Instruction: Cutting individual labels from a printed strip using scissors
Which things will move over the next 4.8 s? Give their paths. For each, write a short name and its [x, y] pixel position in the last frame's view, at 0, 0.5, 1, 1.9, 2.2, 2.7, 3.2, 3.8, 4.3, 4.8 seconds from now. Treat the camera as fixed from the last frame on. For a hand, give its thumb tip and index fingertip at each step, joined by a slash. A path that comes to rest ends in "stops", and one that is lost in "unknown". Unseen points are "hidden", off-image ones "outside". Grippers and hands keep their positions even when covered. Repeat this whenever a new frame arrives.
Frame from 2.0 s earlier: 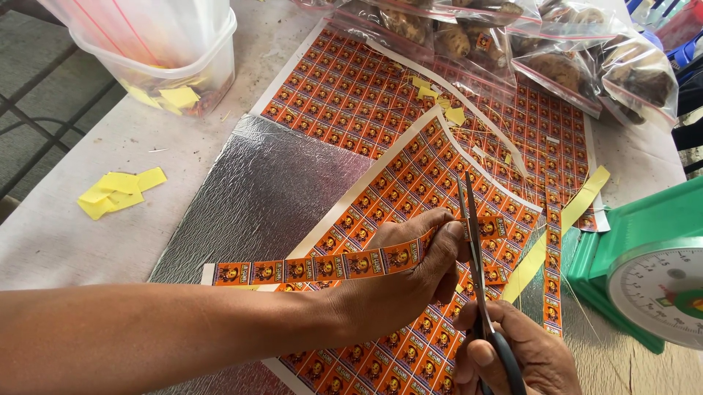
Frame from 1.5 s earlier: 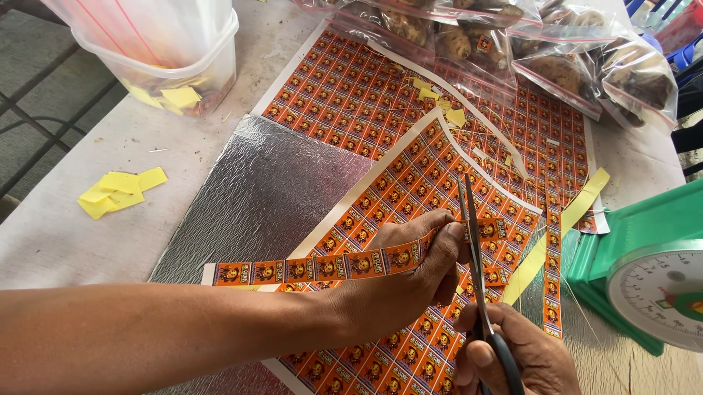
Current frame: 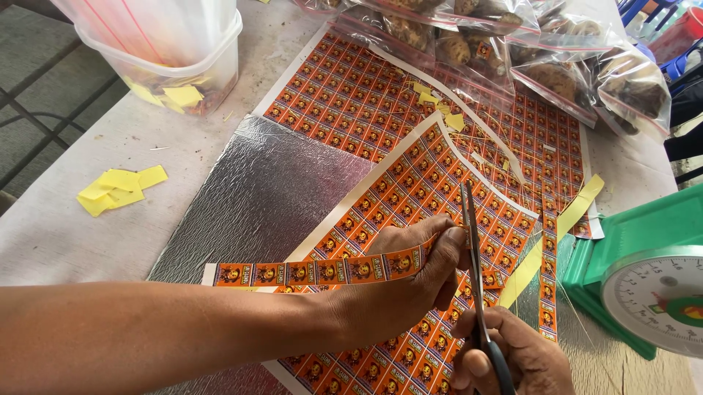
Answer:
black-handled scissors: [479, 309] [480, 311] [479, 309] [480, 307] [480, 307] [480, 308] [480, 307] [493, 295] stops
orange printed label strip: [332, 271] [332, 274] [332, 273] [332, 271] [331, 271] [331, 271] [333, 271] [332, 271] [338, 276] [348, 244]
left hand: [465, 241]/[457, 266] [460, 234]/[460, 273] [463, 233]/[457, 274] [461, 234]/[460, 271] [462, 236]/[459, 270] [463, 231]/[457, 268] [464, 231]/[459, 270] [470, 237]/[478, 261] [485, 259]/[485, 264] [471, 240]/[489, 235]
right hand: [468, 346]/[456, 329] [470, 358]/[458, 336] [470, 349]/[455, 331] [471, 346]/[455, 324] [471, 344]/[457, 326] [470, 345]/[457, 328] [470, 343]/[457, 328] [478, 333]/[462, 297] [482, 326]/[475, 290] [482, 324]/[479, 295]

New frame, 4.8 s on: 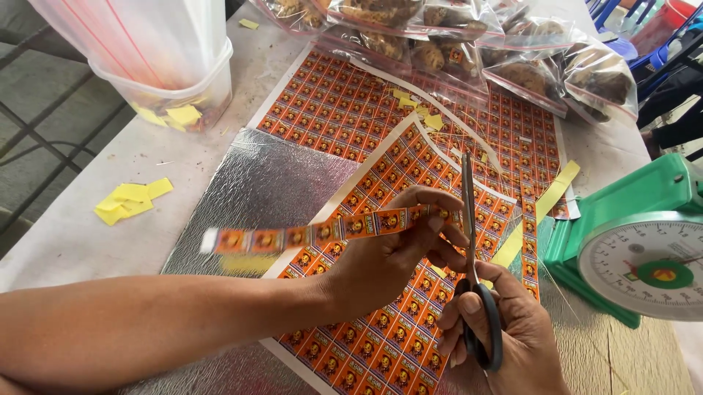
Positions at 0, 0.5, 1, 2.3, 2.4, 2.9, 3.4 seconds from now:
black-handled scissors: [471, 270] [470, 270] [472, 266] [452, 285] [453, 282] [461, 279] [461, 278]
orange printed label strip: [335, 229] [327, 235] [318, 207] [339, 208] [339, 234] [340, 208] [345, 205]
left hand: [441, 217]/[457, 212] [433, 210]/[457, 198] [417, 195]/[433, 190] [436, 216]/[432, 203] [431, 215]/[427, 214] [439, 206]/[433, 226] [435, 220]/[433, 215]
right hand: [464, 297]/[463, 274] [463, 295]/[455, 265] [464, 298]/[452, 272] [435, 312]/[432, 281] [431, 313]/[435, 276] [447, 305]/[440, 276] [447, 307]/[440, 277]

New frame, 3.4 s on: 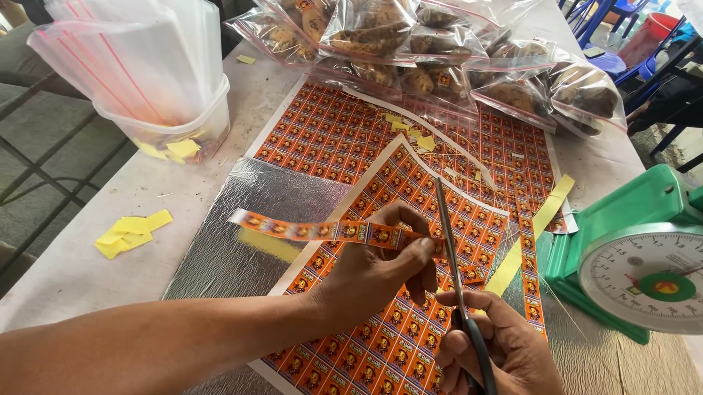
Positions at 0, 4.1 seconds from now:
black-handled scissors: [459, 298] [478, 278]
orange printed label strip: [338, 230] [317, 229]
left hand: [427, 242]/[425, 237] [409, 191]/[420, 203]
right hand: [447, 330]/[439, 298] [479, 306]/[447, 298]

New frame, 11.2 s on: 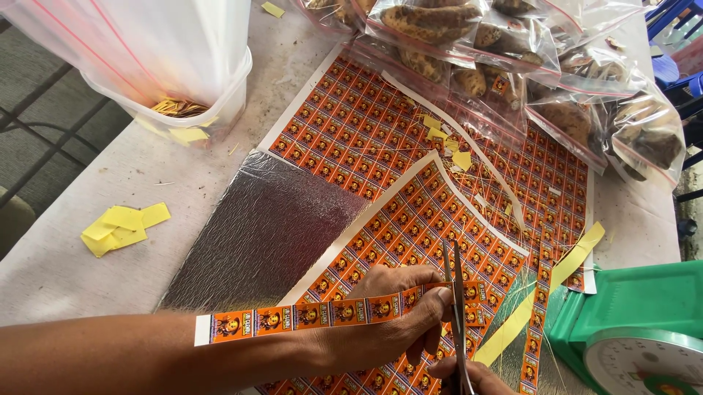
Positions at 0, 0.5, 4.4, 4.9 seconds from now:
orange printed label strip: [342, 313] [341, 311] [323, 331] [323, 324]

